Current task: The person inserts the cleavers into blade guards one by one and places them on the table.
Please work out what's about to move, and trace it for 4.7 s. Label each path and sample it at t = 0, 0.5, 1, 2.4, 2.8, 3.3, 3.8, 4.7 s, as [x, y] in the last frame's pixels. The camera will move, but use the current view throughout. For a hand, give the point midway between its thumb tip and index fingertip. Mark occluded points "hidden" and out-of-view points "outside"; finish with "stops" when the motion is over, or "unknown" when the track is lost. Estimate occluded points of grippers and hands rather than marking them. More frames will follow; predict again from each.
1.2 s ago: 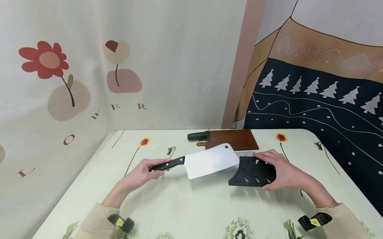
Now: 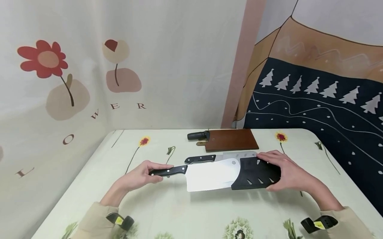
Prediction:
steel cleaver with black riveted handle: [197, 175] [201, 175] [202, 175] [210, 172] [210, 172] [217, 175] [220, 173] [224, 176]
black slotted blade guard: [258, 173] [255, 177] [256, 176] [255, 174] [255, 174] [245, 179] [246, 176] [245, 180]
left hand: [162, 175] [168, 171] [169, 170] [178, 169] [178, 168] [186, 173] [191, 171] [198, 176]
right hand: [254, 173] [253, 176] [253, 176] [254, 173] [254, 174] [244, 178] [245, 177] [244, 180]

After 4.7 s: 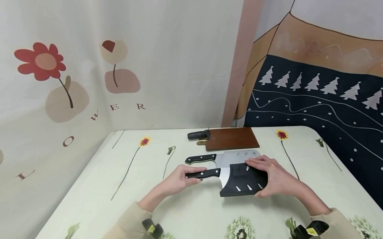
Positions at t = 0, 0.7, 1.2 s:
steel cleaver with black riveted handle: [225, 175] [228, 185] [228, 186]
black slotted blade guard: [246, 179] [248, 190] [247, 191]
left hand: [199, 176] [196, 182] [187, 184]
right hand: [245, 179] [246, 191] [245, 191]

